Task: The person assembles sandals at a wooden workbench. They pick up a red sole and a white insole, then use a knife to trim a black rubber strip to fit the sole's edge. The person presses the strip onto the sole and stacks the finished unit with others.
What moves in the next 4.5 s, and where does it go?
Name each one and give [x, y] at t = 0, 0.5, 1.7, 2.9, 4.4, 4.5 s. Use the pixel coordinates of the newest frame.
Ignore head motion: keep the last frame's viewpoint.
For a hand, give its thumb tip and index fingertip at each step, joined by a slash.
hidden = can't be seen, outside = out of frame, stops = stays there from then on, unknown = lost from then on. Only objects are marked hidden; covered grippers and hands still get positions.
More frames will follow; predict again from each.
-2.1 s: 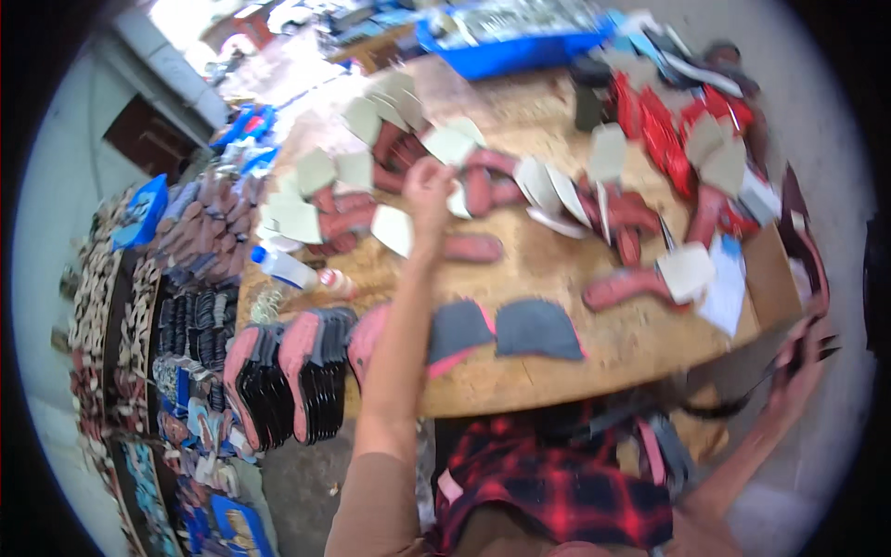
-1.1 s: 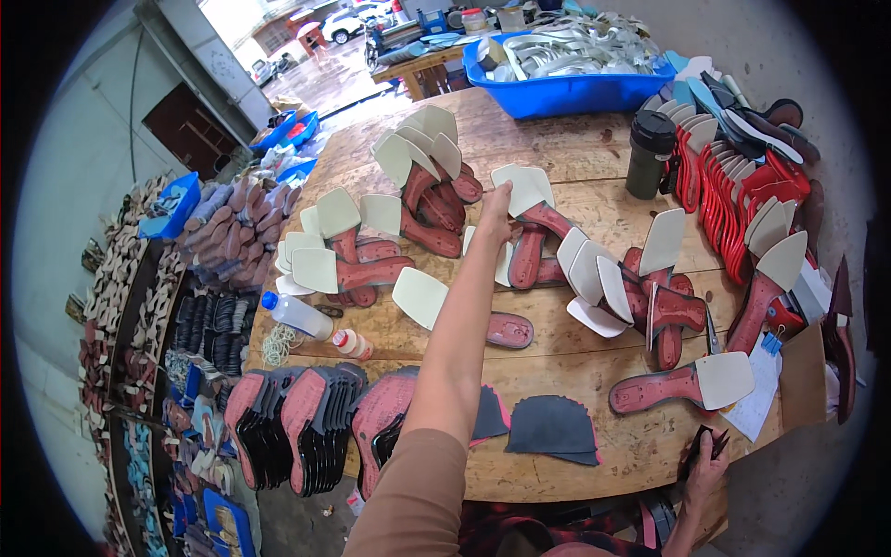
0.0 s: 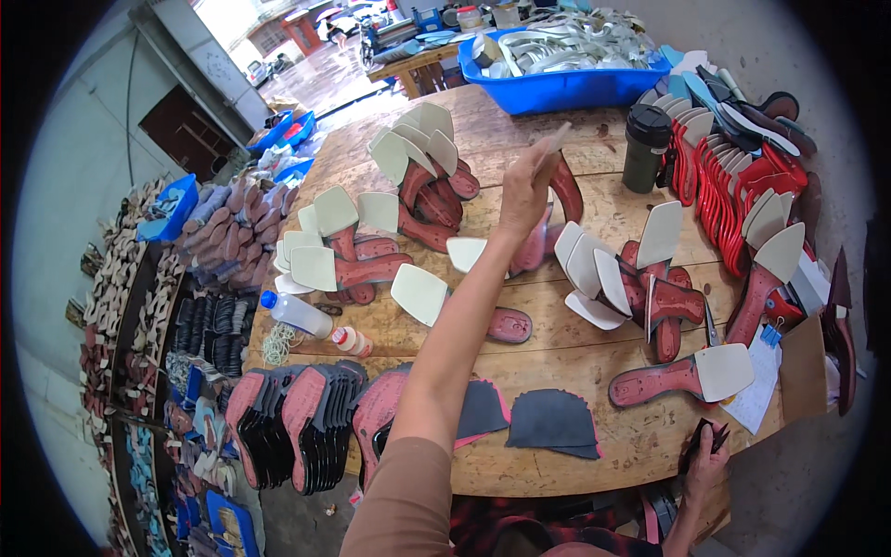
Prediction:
red sole with white toe pad: [560, 170] [508, 136] [581, 490] [606, 531] [590, 536] [592, 538]
black rubber strip: [688, 451] [686, 444] [616, 480] [659, 504] [605, 501] [607, 502]
black thread snips: [720, 439] [714, 431] [651, 479] hidden [655, 499] [652, 494]
left hand: [556, 157]/[554, 150] [475, 120]/[470, 116] [574, 454]/[570, 433] [569, 555]/[595, 497] outside/[578, 534] outside/[576, 535]
right hand: [710, 428]/[706, 425] [703, 423]/[700, 417] [628, 473]/[629, 467] [673, 482]/[664, 481] [643, 498]/[611, 499] [635, 493]/[610, 497]

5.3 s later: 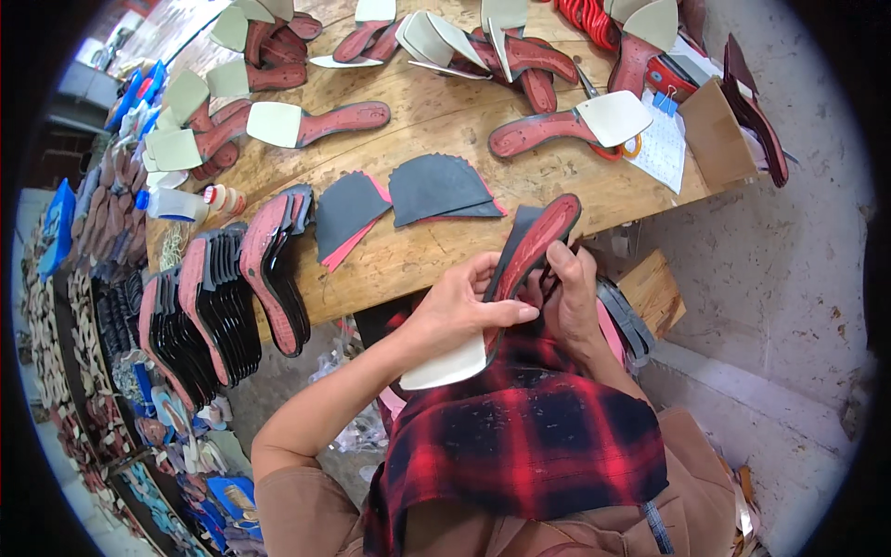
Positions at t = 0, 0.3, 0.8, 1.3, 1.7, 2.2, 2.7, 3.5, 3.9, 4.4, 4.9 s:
red sole with white toe pad: [507, 285] [513, 310] [502, 324] [516, 291] [511, 308] [481, 263] [430, 259] [499, 267] [533, 245] [544, 235] [529, 258]
black rubber strip: [515, 244] [531, 256] [516, 261] [548, 244] [546, 269] [530, 175] [497, 255] [562, 221] [561, 227] [525, 210] [518, 233]
black thread snips: [553, 276] [575, 222] [554, 219] [584, 220] [614, 221] [587, 154] [613, 264] hidden hidden hidden hidden
left hand: [529, 319]/[528, 271] [521, 357]/[534, 290] [501, 373]/[518, 297] [517, 323]/[519, 258] [477, 308]/[468, 313] [517, 321]/[488, 203] [462, 280]/[442, 193] [467, 141]/[469, 132] [474, 162]/[485, 157] [519, 316]/[511, 222] [494, 317]/[505, 237]
right hand: [563, 221]/[531, 231] [542, 218]/[529, 231] [517, 218]/[515, 238] [598, 208]/[573, 225] [610, 210]/[585, 243] [545, 126]/[500, 121] [571, 251]/[550, 259] [542, 222]/[514, 216] [549, 282]/[531, 226] [582, 220]/[526, 199] [558, 256]/[534, 217]

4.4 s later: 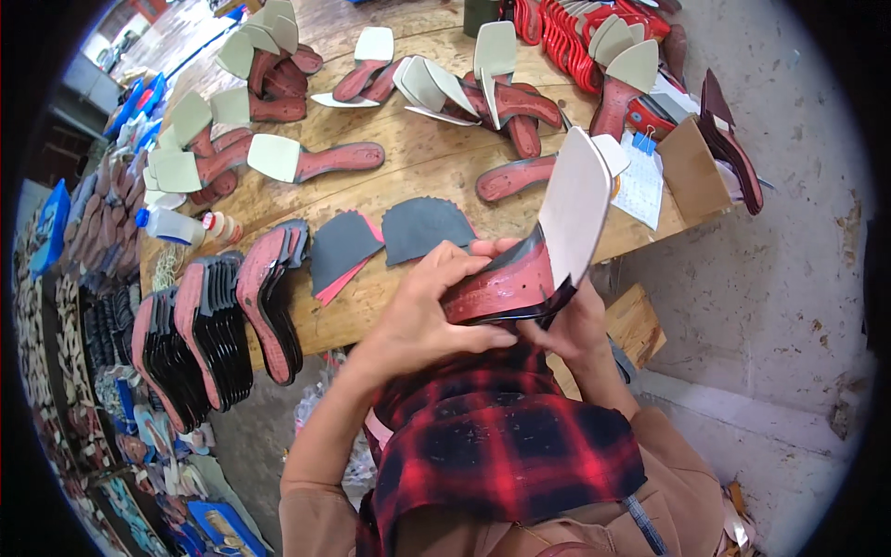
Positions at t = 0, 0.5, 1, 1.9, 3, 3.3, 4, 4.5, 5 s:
red sole with white toe pad: [529, 276] [515, 297] [553, 279] [473, 290] [468, 329] [459, 345] [488, 335] [458, 349] [445, 328]
black rubber strip: [512, 253] [508, 275] [550, 232] [516, 192] [498, 240] [507, 237] [521, 227] stops
left hand: [505, 350]/[499, 264] [482, 350]/[493, 277] [568, 365]/[532, 261] [474, 358]/[482, 243] [465, 397]/[477, 286] [447, 416]/[475, 309] [483, 346]/[474, 318] [420, 329]/[438, 338] [429, 292]/[444, 282]
right hand: [564, 262]/[514, 242] [542, 295]/[520, 258] [566, 212]/[562, 216] [522, 242]/[503, 254] [530, 283]/[513, 313] [507, 296]/[482, 288] [521, 291]/[506, 287] [476, 281]/[464, 276] [456, 265]/[429, 258]

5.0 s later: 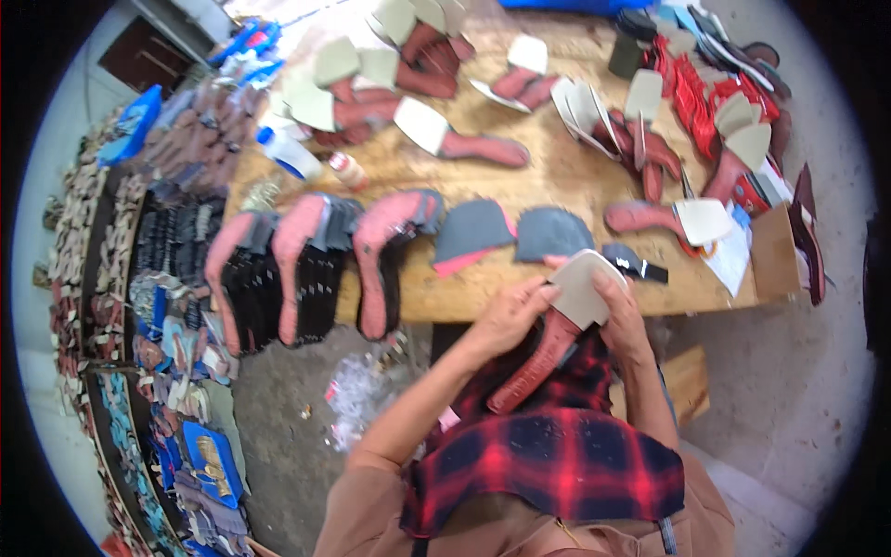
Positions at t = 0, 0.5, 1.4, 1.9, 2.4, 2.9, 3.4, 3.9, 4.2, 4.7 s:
red sole with white toe pad: [560, 329] [520, 243] [534, 263] [395, 295] [506, 341] [507, 333] [509, 331] [504, 325] [494, 301] [499, 299]
black thread snips: hidden hidden hidden [484, 247] [477, 265] [484, 237] [479, 246] [477, 241] [482, 235] [517, 143]
grey notched toe cover piece: [472, 230] [472, 230] [472, 230] [460, 228] [461, 229] [459, 240] [457, 245] [455, 244] [457, 239] [487, 180]
left hand: [554, 292]/[564, 288] [485, 183]/[484, 196] [504, 229]/[549, 242] [424, 347]/[446, 325] [511, 366]/[515, 327] [492, 355]/[515, 312] [506, 359]/[519, 315] [489, 346]/[512, 305] [504, 329]/[499, 300] [501, 328]/[496, 302]
right hand: [595, 275]/[563, 262] [540, 251]/[533, 263] [543, 298]/[532, 301] [485, 251]/[478, 228] [485, 253]/[481, 246] [480, 249]/[481, 240] [478, 268]/[476, 239] [479, 260]/[474, 240] [478, 251]/[481, 243] [496, 158]/[497, 158]

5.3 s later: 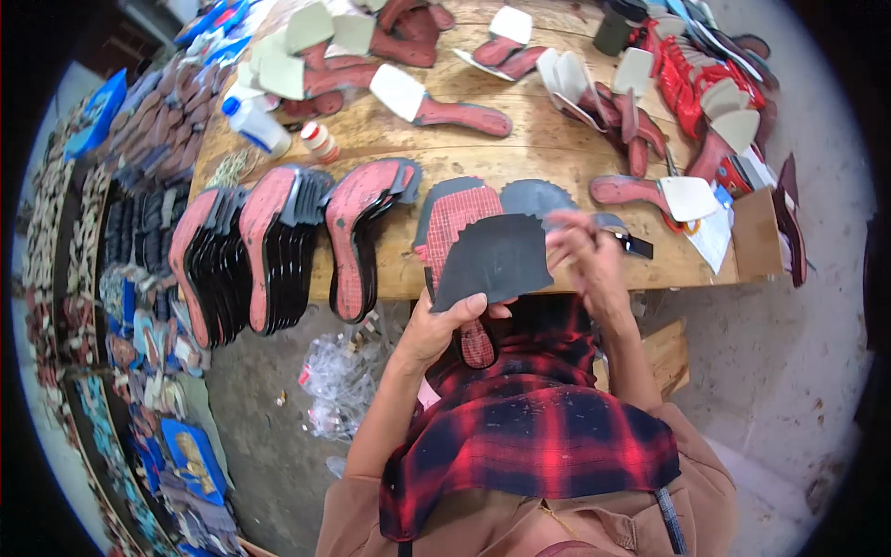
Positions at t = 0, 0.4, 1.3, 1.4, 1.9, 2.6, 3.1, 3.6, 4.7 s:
red sole with white toe pad: [452, 244] [487, 291] [518, 289] [517, 287] [525, 287] [346, 204] [351, 210] stops
black rubber strip: [624, 237] [624, 237] [624, 237] [624, 237] [624, 237] [624, 237] [620, 220] [671, 221] [756, 283]
black thread snips: [560, 185] [596, 244] [587, 249] [588, 248] [597, 255] [647, 281] [652, 229] [703, 237] hidden
grey notched toe cover piece: [493, 259] [552, 259] [530, 231] [529, 229] [507, 246] [386, 186] [411, 179] stops
left hand: [485, 300]/[496, 274] [479, 320]/[482, 285] [501, 317]/[511, 307] [502, 316]/[510, 297] [516, 307]/[510, 297] [359, 260]/[312, 244] [566, 261]/[570, 217] [650, 292]/[621, 247] [604, 268]/[590, 291]
right hand: [573, 228]/[558, 227] [576, 236]/[561, 238] [571, 240]/[557, 249] [572, 242]/[558, 254] [575, 245]/[570, 263] [636, 264]/[620, 265] [644, 228]/[648, 219] [689, 237]/[701, 222] [780, 242]/[769, 241]

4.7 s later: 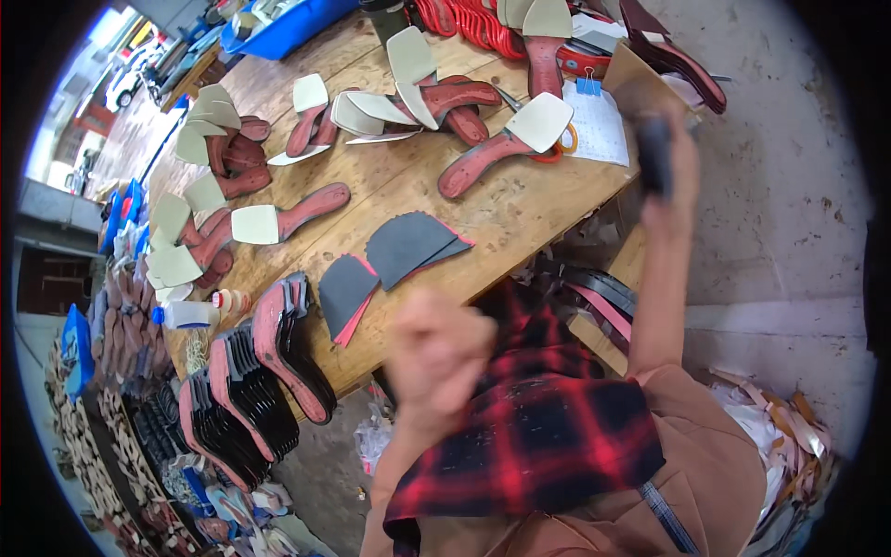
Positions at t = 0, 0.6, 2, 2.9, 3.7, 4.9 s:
black rubber strip: [654, 156] [483, 288] [464, 270] [422, 273] [454, 311] [487, 363]
black thread snips: hidden [541, 375] hidden [532, 256] [503, 318] [513, 345]
left hand: [430, 289]/[429, 317] [461, 247]/[491, 226] [492, 323]/[489, 314] [446, 323]/[468, 316] [452, 344]/[447, 326] [471, 369]/[470, 361]
right hand: [653, 93]/[639, 103] [522, 358]/[518, 347] [479, 312]/[496, 300] [509, 258]/[504, 279] [478, 331]/[470, 332] [491, 362]/[485, 375]

